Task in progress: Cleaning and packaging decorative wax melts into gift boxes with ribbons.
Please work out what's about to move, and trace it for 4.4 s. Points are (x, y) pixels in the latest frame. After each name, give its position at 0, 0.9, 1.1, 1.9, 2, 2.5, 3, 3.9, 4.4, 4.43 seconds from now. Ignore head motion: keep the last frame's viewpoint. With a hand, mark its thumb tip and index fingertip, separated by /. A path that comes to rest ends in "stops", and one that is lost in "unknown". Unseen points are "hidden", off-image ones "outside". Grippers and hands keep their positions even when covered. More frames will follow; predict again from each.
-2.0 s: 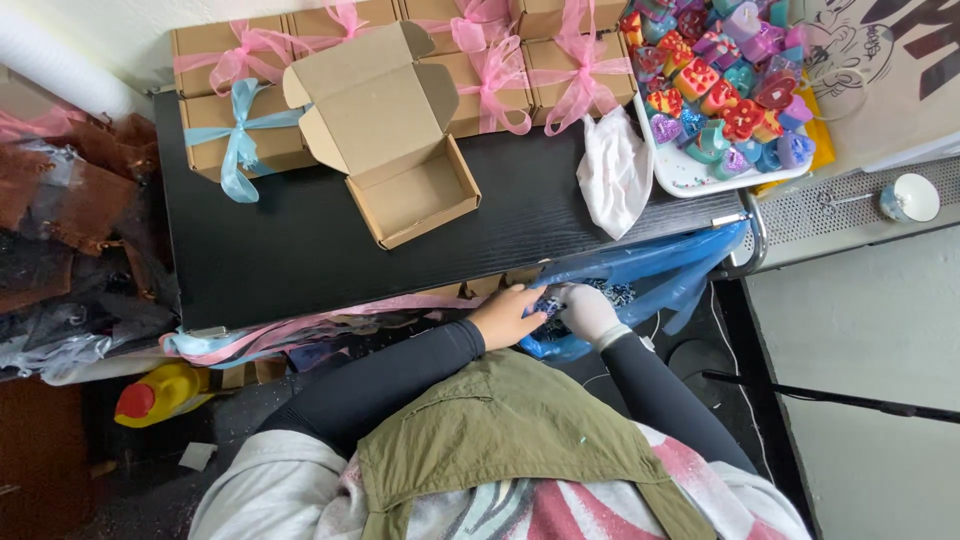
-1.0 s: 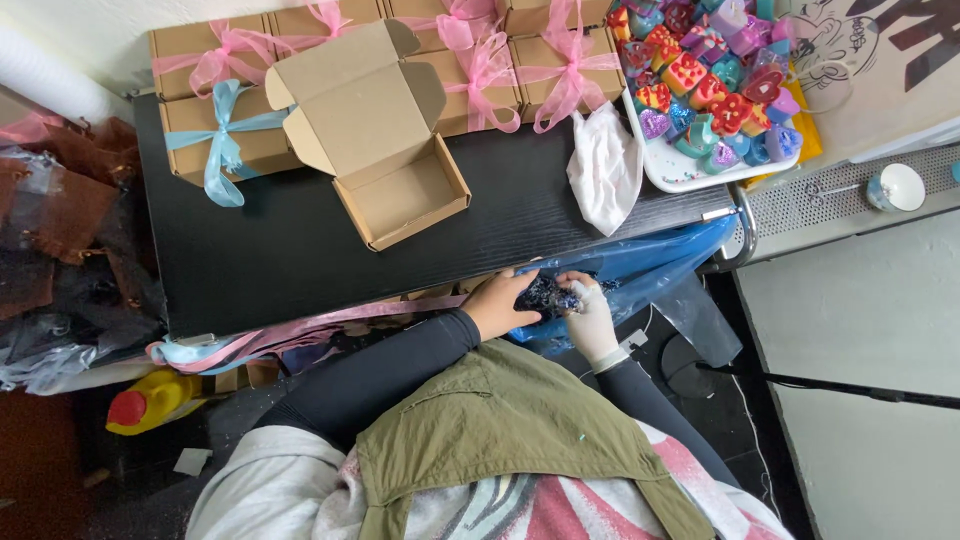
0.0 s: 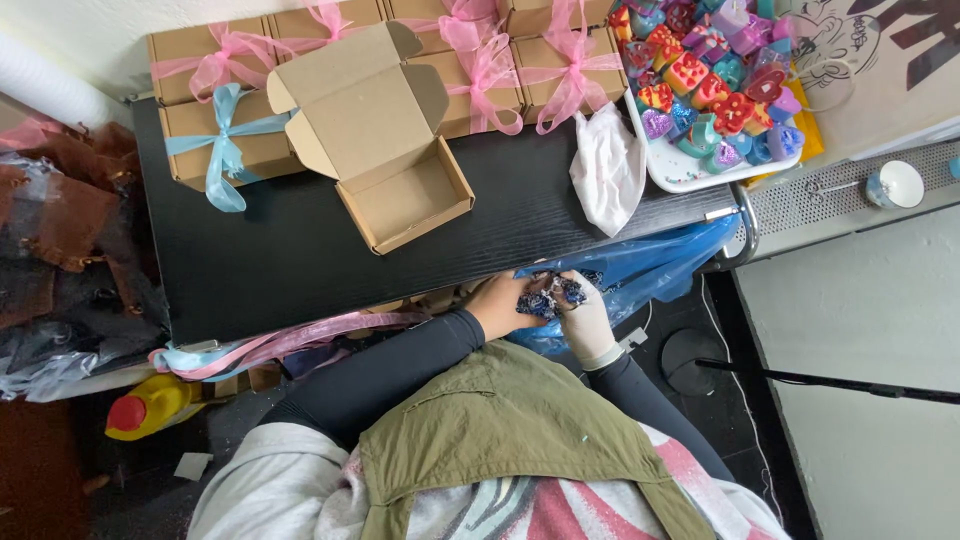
bunch of blue and white shredded paper: (547, 295) (531, 300) (537, 298) (534, 295) (528, 298) (549, 298) (635, 273) (553, 308) (571, 317) (571, 319)
left hand: (542, 324)/(541, 287) (519, 309)/(536, 271) (523, 310)/(534, 266) (515, 309)/(530, 266) (516, 311)/(529, 266) (542, 322)/(540, 282) (526, 316)/(526, 309) (535, 314)/(547, 301) (529, 335)/(551, 317) (532, 334)/(549, 320)
right hand: (549, 291)/(547, 283) (540, 299)/(530, 291) (537, 299)/(540, 288) (528, 303)/(539, 287) (524, 303)/(524, 288) (554, 298)/(557, 289) (658, 252)/(644, 261) (558, 312)/(545, 288) (604, 341)/(572, 309) (611, 333)/(570, 311)

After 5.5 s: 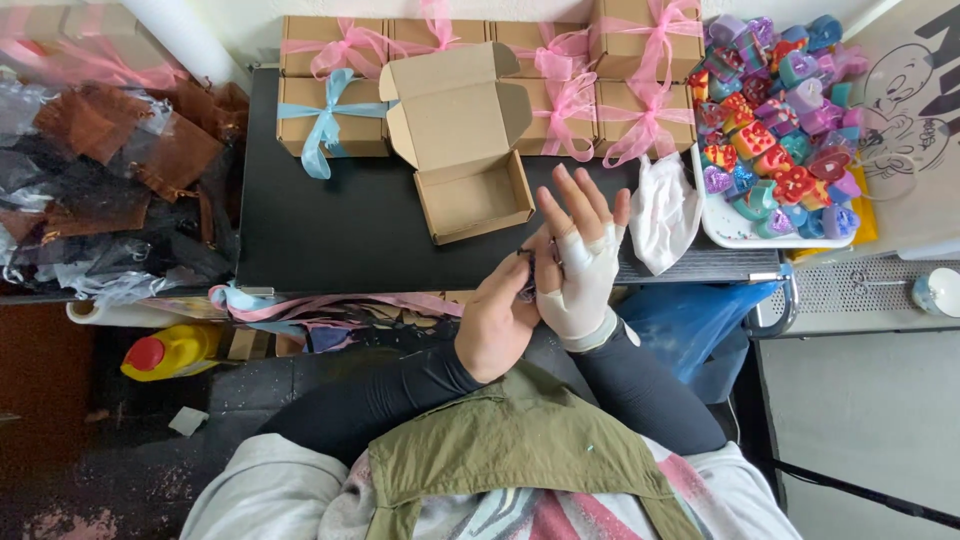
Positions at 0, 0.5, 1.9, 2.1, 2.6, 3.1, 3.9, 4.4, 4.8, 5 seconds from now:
open cardboard gift box: (468, 171) (468, 171) (503, 208) (502, 211) (501, 212) (504, 214) (513, 217) (530, 207) stops
bunch of blue and white shredded paper: (530, 279) hidden (509, 234) (508, 243) (499, 246) (500, 246) (510, 248) (525, 240) stops
white wiping cloth: (665, 212) (665, 212) (665, 212) (665, 212) (665, 212) (665, 212) (665, 212) (665, 212) (664, 217) (642, 268)
left hand: (519, 266)/(549, 237) (512, 275)/(536, 244) (518, 302)/(495, 272) (496, 301)/(496, 265) (491, 302)/(462, 275) (494, 293)/(466, 268) (495, 292)/(480, 261) (473, 288)/(460, 274) (483, 286)/(485, 274) (488, 274)/(492, 252)
right hand: (544, 241)/(537, 196) (490, 306)/(476, 249) (509, 308)/(513, 267) (517, 311)/(526, 270) (521, 314)/(529, 263) (512, 318)/(515, 250) (533, 314)/(549, 261) (608, 235)/(611, 241) (637, 250)/(665, 224) (631, 260)/(651, 256)

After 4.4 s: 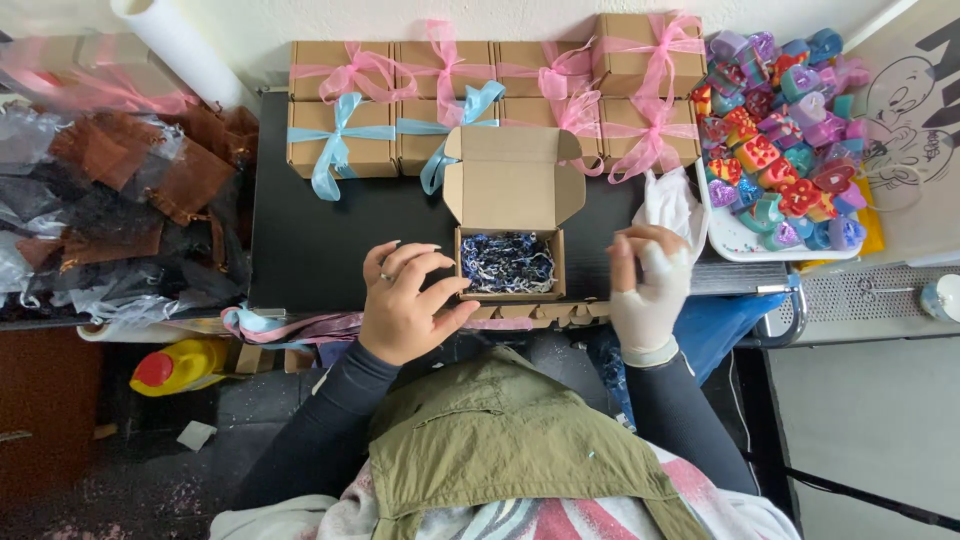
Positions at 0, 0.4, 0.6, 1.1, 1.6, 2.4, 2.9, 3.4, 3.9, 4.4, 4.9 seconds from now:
white wiping cloth: (672, 207) (666, 225) (659, 277) hidden hidden (666, 330) (615, 327) (630, 357) (626, 363) (606, 374) (617, 348)
red flower-shaped wax melt: (798, 198) (798, 198) (798, 198) (798, 198) (833, 202) (555, 335) (552, 331) (557, 354) (550, 340) (550, 329) (546, 323)
left hand: (473, 303)/(460, 288) (482, 300)/(484, 288) (487, 287)/(490, 266) (492, 291)/(485, 248) (486, 290)/(483, 252) (532, 352)/(567, 287) (527, 349)/(531, 266) (550, 368)/(553, 324) (550, 351)/(557, 305) (555, 360)/(551, 283) (552, 360)/(554, 303)
right hand: (605, 247)/(608, 252) (635, 259)/(662, 233) (629, 270)/(649, 266) (801, 235)/(839, 195) (807, 235)/(849, 223) (592, 355)/(623, 284) (580, 328)/(554, 306) (588, 357)/(573, 324) (551, 372)/(571, 337) (582, 384)/(602, 364) (563, 334)/(589, 333)

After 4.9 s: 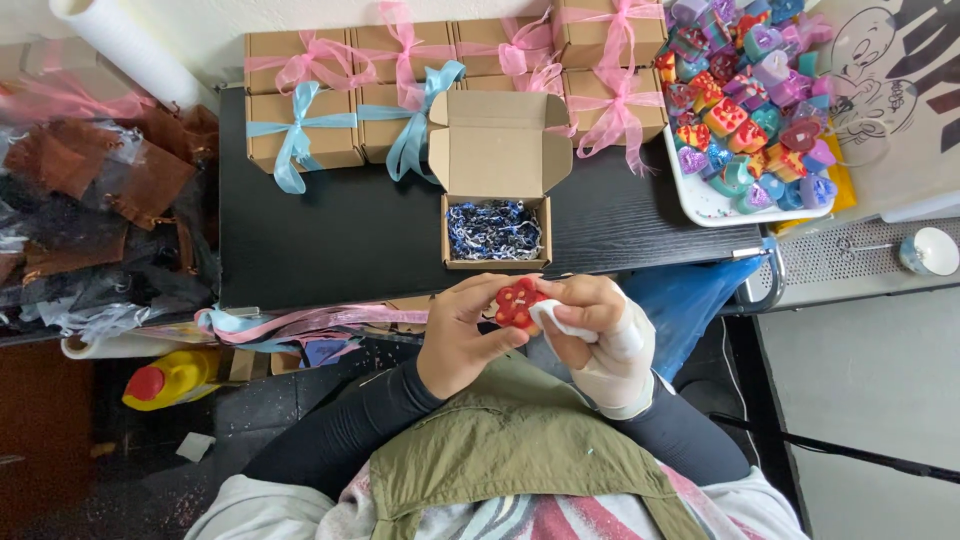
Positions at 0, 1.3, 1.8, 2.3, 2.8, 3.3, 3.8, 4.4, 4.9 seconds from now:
white wiping cloth: (559, 320) (581, 291) (526, 359) (528, 284) (664, 282) hidden hidden hidden hidden
red flower-shaped wax melt: (519, 303) (531, 286) (511, 271) (511, 262) (457, 264) (388, 235) stops
teal and red dotted heart wax melt: (799, 135) (799, 135) (799, 135) (799, 135) (799, 135) (799, 135) (799, 135) (810, 147) (838, 145)
left hand: (530, 341)/(531, 283) (533, 316)/(524, 272) (499, 291)/(515, 275) (484, 280)/(530, 268) (466, 297)/(457, 254) (395, 253)/(367, 230) (402, 252)/(375, 229) (402, 253)/(376, 228) (400, 252)/(370, 221)
right hand: (540, 314)/(564, 311) (563, 292)/(585, 272) (537, 371)/(534, 360) (505, 303)/(507, 286) (675, 260)/(671, 263) (789, 180)/(836, 189) (779, 197)/(817, 198) (773, 158)/(818, 152) (794, 166)/(848, 148)

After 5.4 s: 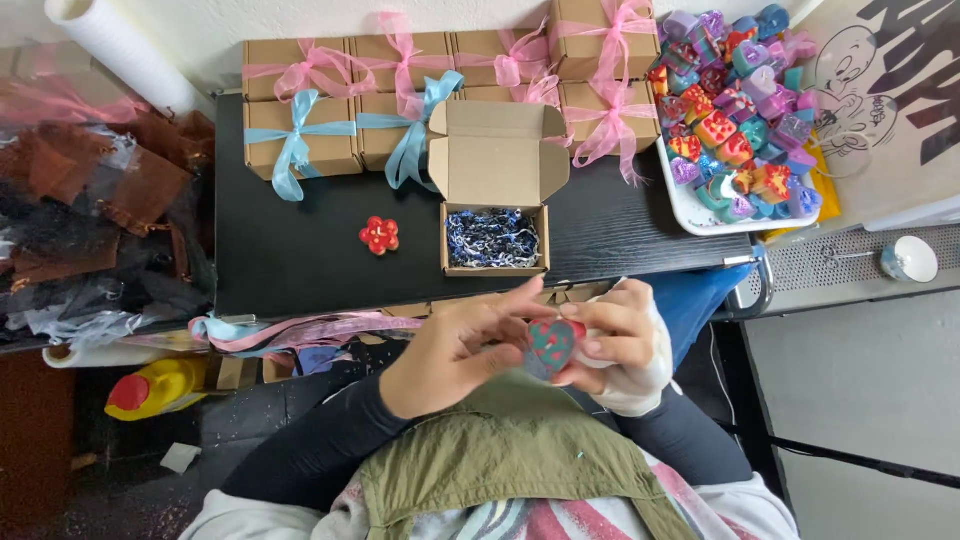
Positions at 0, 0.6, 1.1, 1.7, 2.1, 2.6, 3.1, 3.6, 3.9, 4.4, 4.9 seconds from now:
white wiping cloth: (594, 351) (595, 311) (539, 322) (532, 338) (571, 325) (536, 317) (544, 381) hidden hidden hidden (580, 351)
teal and red dotted heart wax melt: (550, 345) (518, 343) (511, 352) (503, 342) (495, 331) (534, 347) (512, 335) (394, 300) (347, 285) (351, 259) (346, 256)
red and orange heart wax melt: hidden hidden hidden hidden hidden hidden hidden hidden hidden (763, 149) (532, 351)
left hand: (522, 356)/(540, 283) (504, 354)/(524, 314) (502, 371)/(513, 286) (510, 345)/(517, 309) (499, 355)/(508, 302) (535, 376)/(546, 324) (515, 359)/(521, 309) (411, 311)/(383, 286) (362, 299)/(337, 278) (368, 273)/(335, 244) (500, 348)/(539, 307)
right hand: (548, 378)/(591, 338) (586, 361)/(608, 266) (542, 351)/(533, 311) (519, 351)/(540, 360) (564, 343)/(583, 324) (560, 356)/(513, 284) (533, 340)/(512, 351) (682, 191)/(691, 223) (728, 168)/(786, 171) (733, 164)/(782, 175) (555, 361)/(530, 314)

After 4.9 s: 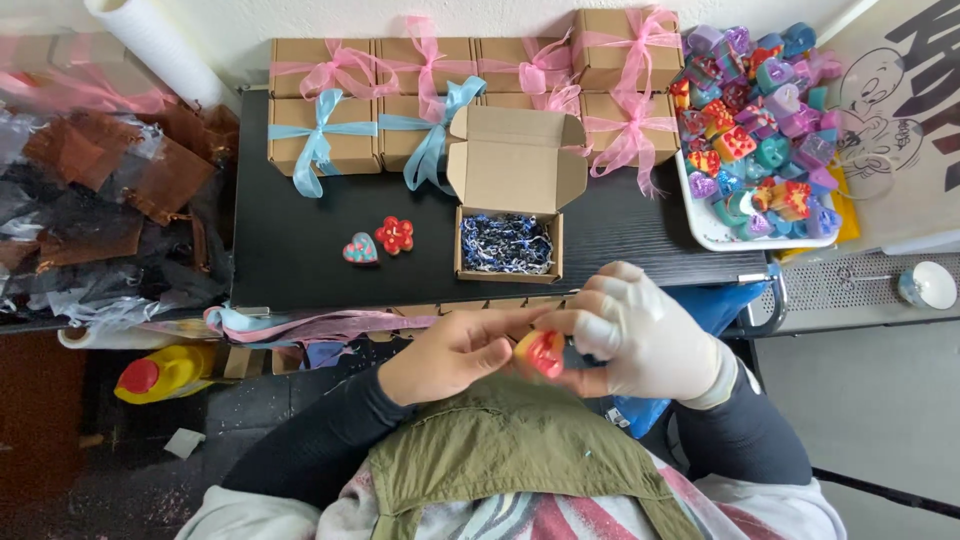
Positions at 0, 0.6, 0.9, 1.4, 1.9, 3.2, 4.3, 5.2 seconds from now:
white wiping cloth: (590, 354) (547, 302) (540, 319) (556, 326) (553, 290) (528, 350) (663, 195) (656, 209)
red and orange heart wax melt: (542, 353) (517, 338) (513, 338) (508, 322) (508, 316) (467, 317) (433, 258) (433, 258)
left hand: (510, 348)/(549, 309) (502, 353)/(527, 294) (502, 350)/(493, 276) (517, 338)/(510, 283) (521, 340)/(510, 287) (488, 348)/(465, 291) (420, 281)/(417, 253) (196, 187)/(179, 193)
right hand: (564, 364)/(541, 315) (567, 326)/(568, 259) (543, 360)/(533, 294) (531, 338)/(546, 304) (569, 272)/(563, 243) (532, 341)/(506, 352) (658, 217)/(663, 216) (608, 241)/(603, 222)

